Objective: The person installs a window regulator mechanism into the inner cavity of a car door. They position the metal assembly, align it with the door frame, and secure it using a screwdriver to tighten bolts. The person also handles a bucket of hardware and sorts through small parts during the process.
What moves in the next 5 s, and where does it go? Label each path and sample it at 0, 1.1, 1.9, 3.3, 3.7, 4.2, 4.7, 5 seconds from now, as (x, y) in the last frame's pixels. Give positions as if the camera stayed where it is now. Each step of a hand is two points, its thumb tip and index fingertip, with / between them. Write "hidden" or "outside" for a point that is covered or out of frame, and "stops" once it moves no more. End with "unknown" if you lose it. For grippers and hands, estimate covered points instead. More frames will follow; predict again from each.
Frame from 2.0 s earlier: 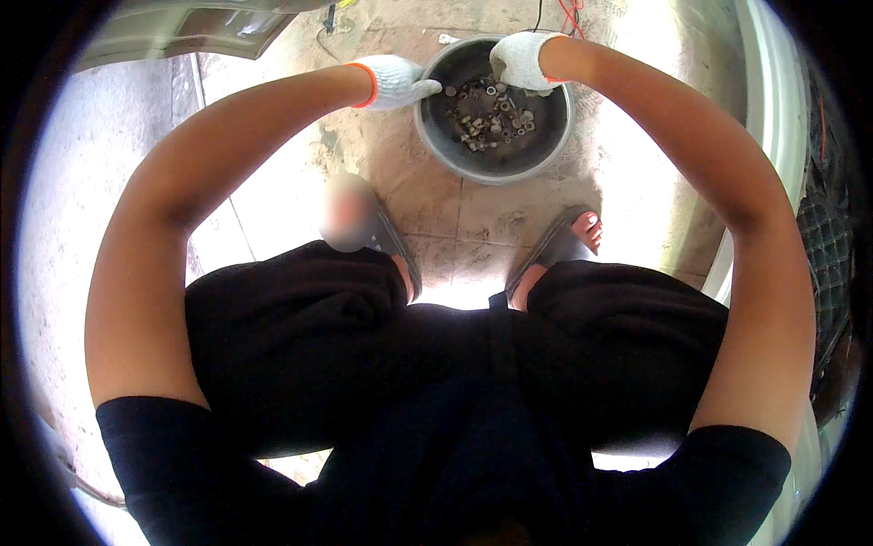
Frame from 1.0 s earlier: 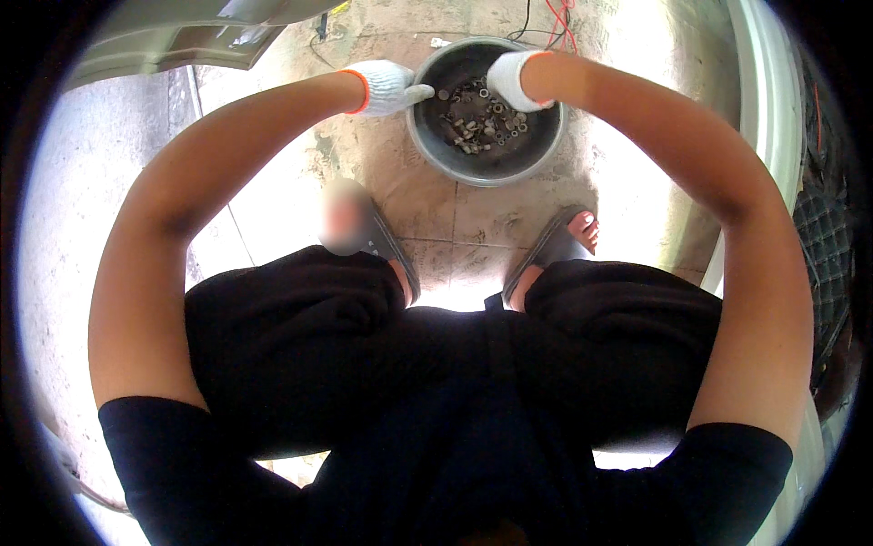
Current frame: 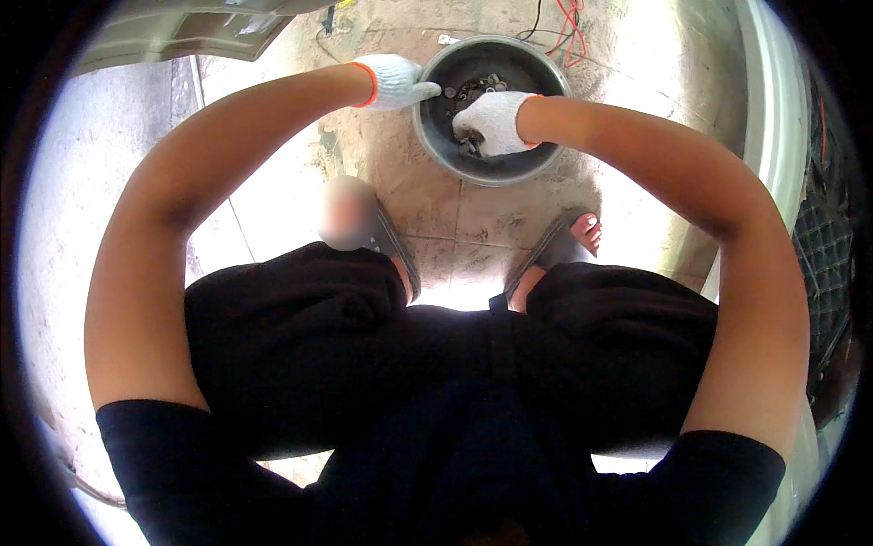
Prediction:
left hand: (438, 90)/(417, 88) (440, 91)/(419, 90) (474, 91)/(461, 96) (436, 30)/(433, 30) (431, 26)/(434, 25) (432, 33)/(435, 35) (435, 33)/(438, 32) (425, 35)/(428, 32)
right hand: (486, 142)/(473, 135) (504, 77)/(518, 82) (528, 101)/(518, 99) (538, 109)/(530, 101) (535, 153)/(526, 145) (556, 95)/(557, 91) (547, 104)/(553, 102) (547, 98)/(548, 95)

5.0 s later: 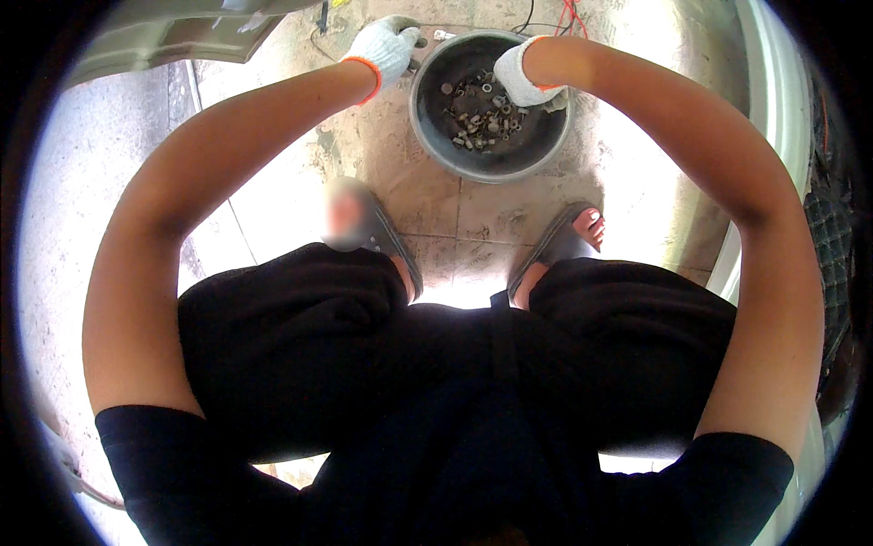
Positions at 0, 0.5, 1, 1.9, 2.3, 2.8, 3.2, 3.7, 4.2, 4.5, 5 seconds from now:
handful of small metal screws: hidden hidden hidden hidden hidden hidden hidden (445, 72) (420, 69) stops
left hand: (418, 32)/(422, 29) (420, 37)/(429, 37) (451, 52)/(462, 45) (448, 63)/(456, 61) (445, 53)/(454, 48) (449, 49)/(457, 43) (450, 50)/(459, 46) (455, 41)/(476, 63) (450, 42)/(446, 64) (454, 41)/(458, 60) (452, 44)/(455, 61)
right hand: (545, 92)/(546, 88) (536, 93)/(530, 87) (524, 81)/(514, 82) (522, 105)/(512, 99) (516, 93)/(514, 89) (520, 117)/(508, 118) (521, 123)/(517, 122) (451, 79)/(454, 72) (485, 115)/(482, 105) (506, 106)/(496, 101) (507, 87)/(490, 82)

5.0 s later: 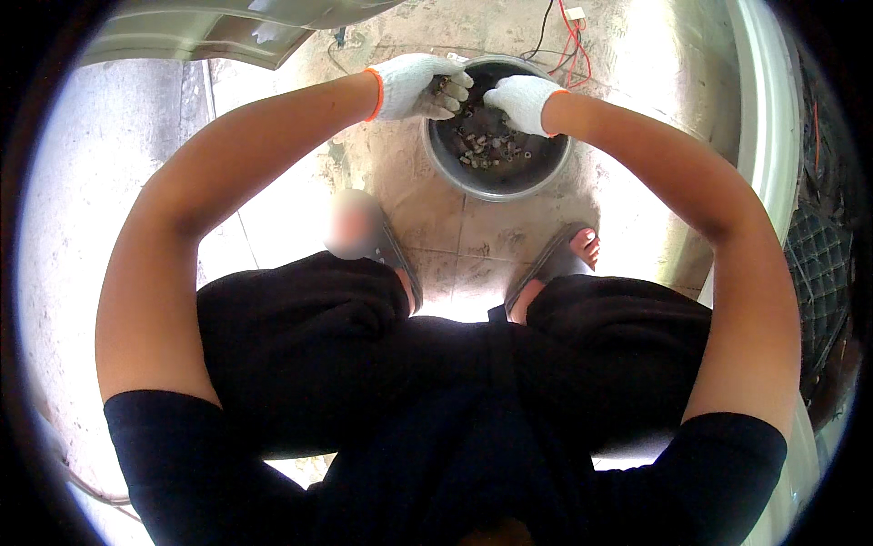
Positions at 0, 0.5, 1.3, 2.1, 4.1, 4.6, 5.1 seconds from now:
left hand: (465, 67)/(467, 84) (463, 61)/(471, 83) (454, 61)/(462, 83) (465, 94)/(478, 100) (475, 84)/(482, 90) (480, 71)/(488, 77) (473, 69)/(486, 73)
right hand: (512, 110)/(497, 105) (516, 124)/(503, 119) (477, 60)/(483, 64) (580, 16)/(610, 42) unknown

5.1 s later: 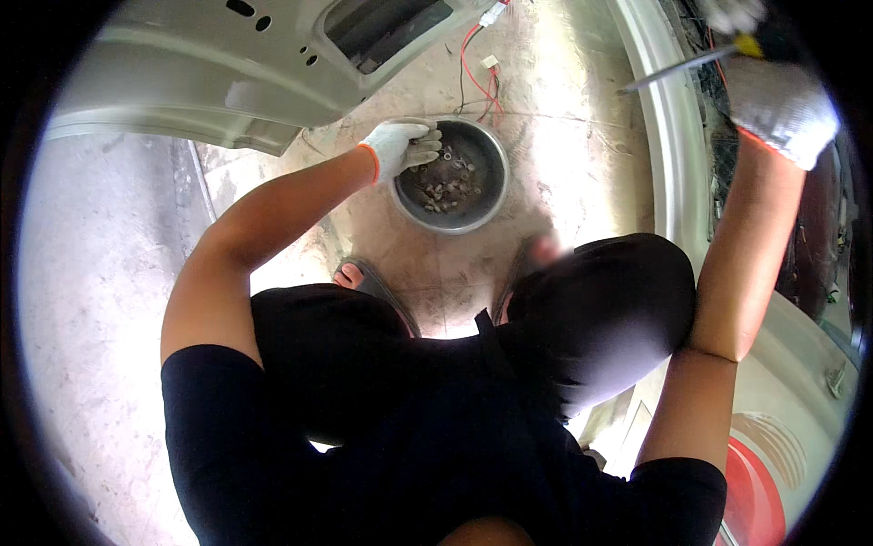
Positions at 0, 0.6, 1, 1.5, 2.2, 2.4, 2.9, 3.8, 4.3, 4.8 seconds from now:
screwdriver with green and yellow handle: (793, 143) (689, 180) (712, 156) (703, 131) (702, 128) (686, 123) (690, 140) outside outside outside
handful of small metal screws: hidden (526, 144) (606, 10) outside outside outside hidden hidden hidden hidden
left hand: (425, 125)/(436, 126) (536, 120)/(555, 125) outside outside outside outside outside outside outside unknown

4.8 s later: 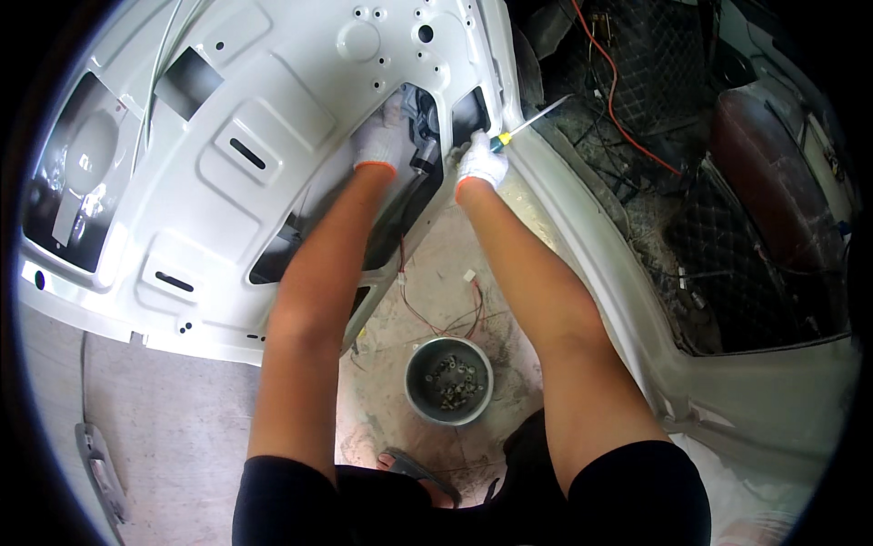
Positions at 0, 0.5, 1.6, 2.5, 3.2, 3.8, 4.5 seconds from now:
screwdriver with green and yellow handle: (503, 139) (430, 145) (453, 119) (430, 106) (423, 98) stops
metal window regulator with motor and wires: (416, 123) (408, 117) (412, 107) (408, 99) stops
left hand: (397, 93)/(383, 87) (378, 114)/(380, 105) (394, 85)/(390, 80) (389, 92)/(385, 83) (385, 99)/(385, 87) (385, 83)/(374, 67) (384, 83)/(370, 67)
right hand: (478, 128)/(479, 138) (404, 143)/(416, 142) (430, 100)/(424, 111) (401, 108)/(396, 114) (395, 106)/(395, 107) stops

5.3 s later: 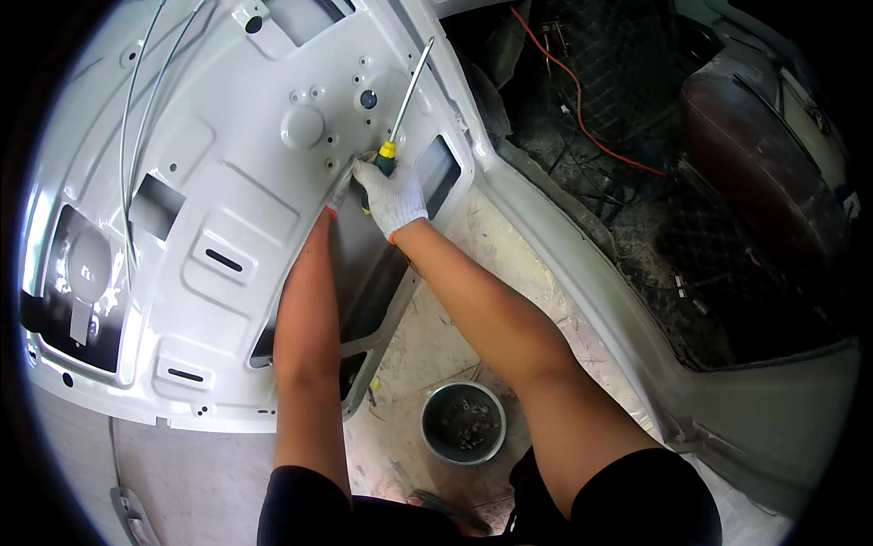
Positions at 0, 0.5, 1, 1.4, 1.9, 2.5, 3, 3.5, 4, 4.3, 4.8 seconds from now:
screwdriver with green and yellow handle: (387, 150) (391, 148) (391, 144) (389, 140) (387, 141) (389, 136) (395, 130) (403, 161) (400, 191) (399, 198) (398, 205)
handful of small metal screws: hidden hidden hidden hidden hidden hidden (383, 231) (394, 226) (396, 220) (397, 220) (403, 224)
metal window regulator with motor and wires: (366, 157) (367, 157) (367, 153) (366, 150) (361, 157) (364, 165) (376, 164) (368, 208) stops
left hand: (332, 153)/(319, 138) (329, 154)/(317, 140) (328, 154)/(317, 140) (333, 150)/(324, 136) (351, 152)/(359, 145) (360, 200)/(364, 203) (370, 219)/(380, 207) (383, 217)/(391, 204) (387, 202)/(394, 188) (388, 203)/(393, 190) (389, 211)/(395, 195)
right hand: (357, 163)/(358, 164) (360, 162)/(363, 165) (359, 160)/(361, 163) (358, 155)/(361, 156) (356, 159)/(360, 162) (362, 158)/(370, 163) (373, 161)/(383, 166) (391, 192)/(400, 189) (399, 223)/(399, 208) (400, 226)/(400, 208) (407, 230)/(403, 215)

